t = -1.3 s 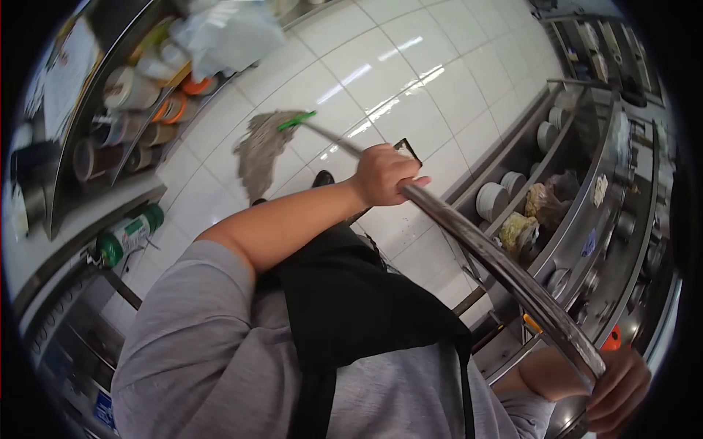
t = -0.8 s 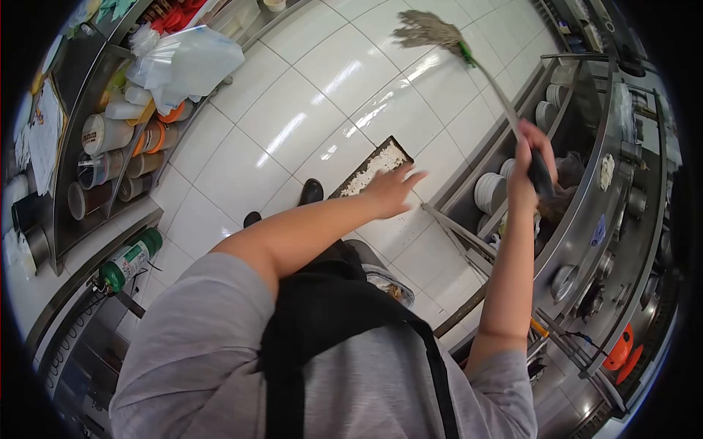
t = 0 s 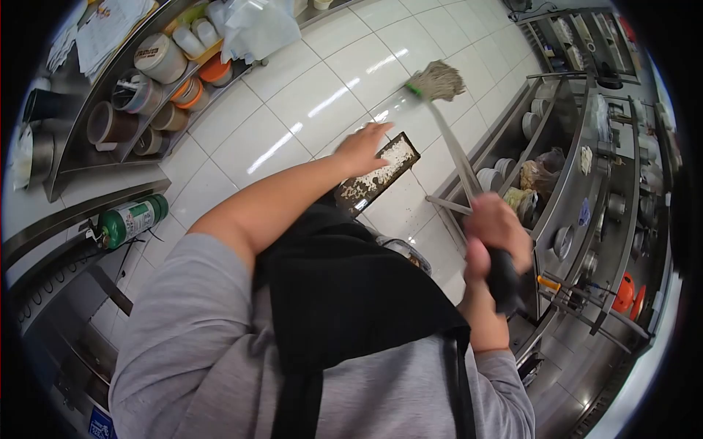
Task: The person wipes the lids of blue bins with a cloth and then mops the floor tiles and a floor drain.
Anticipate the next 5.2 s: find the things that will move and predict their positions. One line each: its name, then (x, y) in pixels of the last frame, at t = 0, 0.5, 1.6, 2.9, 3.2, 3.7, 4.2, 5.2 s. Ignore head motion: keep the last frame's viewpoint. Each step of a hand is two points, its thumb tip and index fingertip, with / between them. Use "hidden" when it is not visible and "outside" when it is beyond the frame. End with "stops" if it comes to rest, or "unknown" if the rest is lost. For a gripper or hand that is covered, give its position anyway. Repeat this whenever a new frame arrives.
string mop with metal handle and green clamp: (458, 159) (353, 269) (490, 48) (567, 12) outside (535, 2) (558, 19) (551, 27)
left hand: (387, 162)/(391, 126) (355, 264)/(350, 249) (429, 74)/(430, 63) (548, 28)/(541, 23) (537, 8)/(532, 6) (522, 6)/(524, 7) (558, 33)/(559, 35) (540, 28)/(543, 33)
right hand: (464, 238)/(474, 233) outside (598, 56)/(588, 61) unknown

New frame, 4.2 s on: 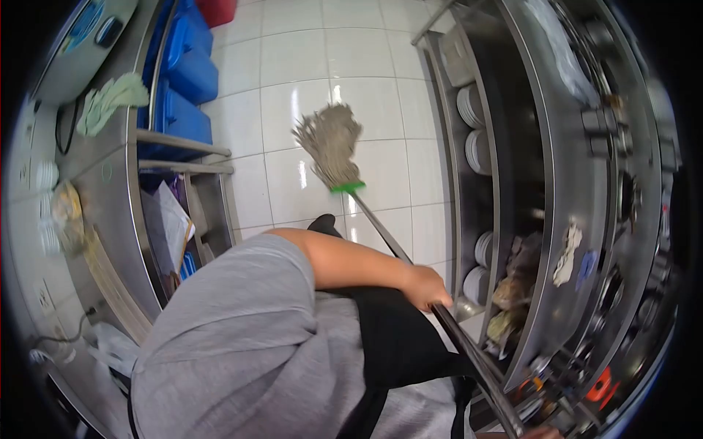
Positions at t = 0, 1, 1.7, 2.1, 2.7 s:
string mop with metal handle and green clamp: (404, 259) (398, 136) (428, 381) (438, 386) (472, 201)
left hand: (430, 311)/(433, 303) (380, 130)/(395, 126) (417, 418)/(420, 411) (414, 404)/(415, 400) (447, 179)/(459, 173)
right hand: outside (414, 203)/(421, 196) outside outside (475, 270)/(482, 271)

